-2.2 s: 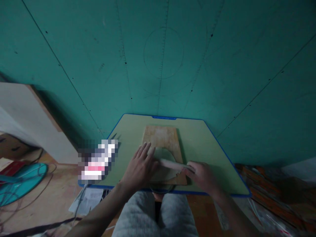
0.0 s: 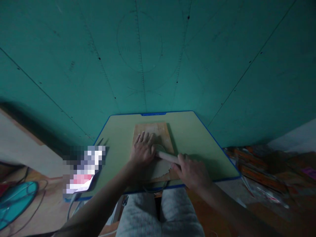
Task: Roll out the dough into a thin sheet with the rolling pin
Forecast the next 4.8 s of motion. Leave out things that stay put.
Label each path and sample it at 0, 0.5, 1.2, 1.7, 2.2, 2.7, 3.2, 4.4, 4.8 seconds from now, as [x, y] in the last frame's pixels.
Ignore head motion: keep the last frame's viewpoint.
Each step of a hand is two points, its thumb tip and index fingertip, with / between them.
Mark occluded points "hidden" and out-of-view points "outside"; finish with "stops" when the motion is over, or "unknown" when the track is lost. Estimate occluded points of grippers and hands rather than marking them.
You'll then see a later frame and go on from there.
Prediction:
wooden rolling pin: [166, 156] [165, 154] [165, 157] [166, 170] [173, 163] [163, 171] [174, 165] [170, 173] [166, 170]
left hand: [153, 146]/[154, 135] [155, 141]/[157, 132] [156, 144]/[159, 135] [163, 150]/[167, 140] [174, 143]/[176, 136] [157, 152]/[162, 140] [174, 144]/[176, 135] [183, 144]/[184, 138] [175, 144]/[176, 139]
right hand: [172, 163]/[179, 162] [173, 160]/[180, 157] [172, 165]/[180, 167] [174, 189]/[181, 193] [184, 177]/[186, 183] [170, 191]/[173, 188] [185, 180]/[190, 187] [177, 190]/[177, 193] [171, 192]/[172, 187]

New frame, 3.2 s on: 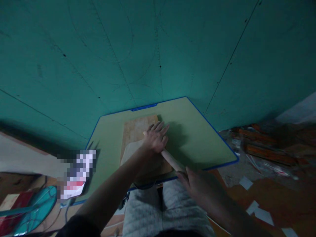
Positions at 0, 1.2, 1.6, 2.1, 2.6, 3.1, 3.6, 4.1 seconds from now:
wooden rolling pin: [168, 157] [164, 166] [160, 164] [166, 161] [169, 156] [186, 144] [184, 144] [180, 144]
left hand: [166, 136]/[169, 126] [175, 134]/[177, 128] [167, 136]/[169, 130] [169, 126]/[170, 126] [173, 124]/[173, 125] [140, 142]/[140, 143] [158, 152]/[161, 142] [152, 155]/[155, 148]
right hand: [179, 171]/[186, 177] [171, 182]/[173, 184] [165, 185]/[167, 179] [172, 183]/[173, 187] [178, 169]/[181, 172] [192, 157]/[197, 166] [193, 157]/[197, 166] [190, 160]/[197, 170]

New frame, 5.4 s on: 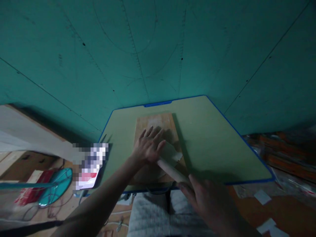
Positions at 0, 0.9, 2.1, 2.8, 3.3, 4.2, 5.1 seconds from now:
wooden rolling pin: [169, 170] [172, 166] [178, 154] [177, 155] [169, 160] [171, 141] [176, 155]
left hand: [165, 140]/[165, 130] [166, 136]/[164, 126] [89, 160]/[92, 167] [86, 159]/[90, 164] [139, 147]/[144, 141] [156, 134]/[158, 132] [163, 161]/[158, 147]
right hand: [177, 182]/[190, 187] [183, 177]/[193, 184] [196, 173]/[196, 174] [192, 172]/[198, 177] [189, 172]/[195, 178] [188, 134]/[190, 138] [198, 146]/[199, 151]

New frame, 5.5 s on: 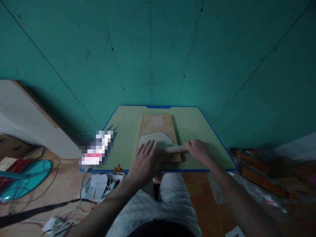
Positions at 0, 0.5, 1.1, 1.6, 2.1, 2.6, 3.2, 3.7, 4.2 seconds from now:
wooden rolling pin: [171, 149] [182, 137] [177, 143] [166, 140] [165, 142] [168, 146] [170, 152] [173, 154] [175, 155]
left hand: [158, 159]/[158, 144] [146, 159]/[150, 154] [142, 161]/[145, 148] [149, 134]/[149, 128] [157, 141]/[155, 134] [161, 152]/[157, 140] [164, 164]/[159, 149] [165, 173]/[162, 155] [166, 146]/[163, 136]
right hand: [188, 144]/[189, 148] [199, 144]/[197, 145] [197, 145]/[196, 145] [182, 131]/[183, 137] [179, 135]/[180, 138] [182, 136]/[183, 141] [185, 141]/[184, 145] [188, 147]/[189, 152] [186, 163]/[189, 158]

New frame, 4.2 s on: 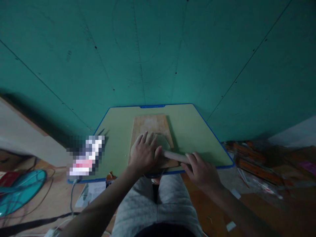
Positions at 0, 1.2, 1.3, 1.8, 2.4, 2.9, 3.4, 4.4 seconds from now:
wooden rolling pin: [170, 155] [173, 140] [173, 143] [159, 149] [154, 142] [151, 135] [154, 144] [139, 138]
left hand: [161, 147]/[157, 137] [168, 123]/[164, 123] [168, 131]/[164, 128] [146, 151]/[145, 145] [154, 145]/[148, 131] [148, 129]/[143, 122] [147, 151]/[147, 140] [133, 134]/[133, 134]
right hand: [182, 163]/[185, 156] [185, 138]/[188, 143] [184, 141]/[188, 147] [172, 149]/[174, 146] [159, 140]/[160, 129] [157, 125]/[156, 121] [160, 144]/[159, 132] [139, 136]/[136, 128]

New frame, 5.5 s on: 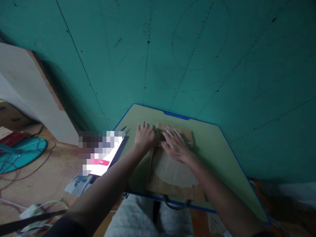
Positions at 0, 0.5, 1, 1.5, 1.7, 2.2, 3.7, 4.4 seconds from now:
wooden rolling pin: [161, 142] [164, 157] [184, 172] [187, 164] [187, 159] [165, 180] [165, 184] [184, 185]
left hand: [156, 131]/[153, 130] [160, 151]/[156, 144] [176, 158]/[176, 147] [188, 143]/[186, 134] [194, 138]/[191, 134] [169, 154]/[175, 145] [172, 162]/[170, 155] [187, 165]/[187, 155]
right hand: [162, 143]/[162, 133] [169, 167]/[166, 152] [198, 186]/[194, 177] [203, 173]/[200, 178] [204, 168]/[199, 174] [165, 210]/[168, 204] outside unknown

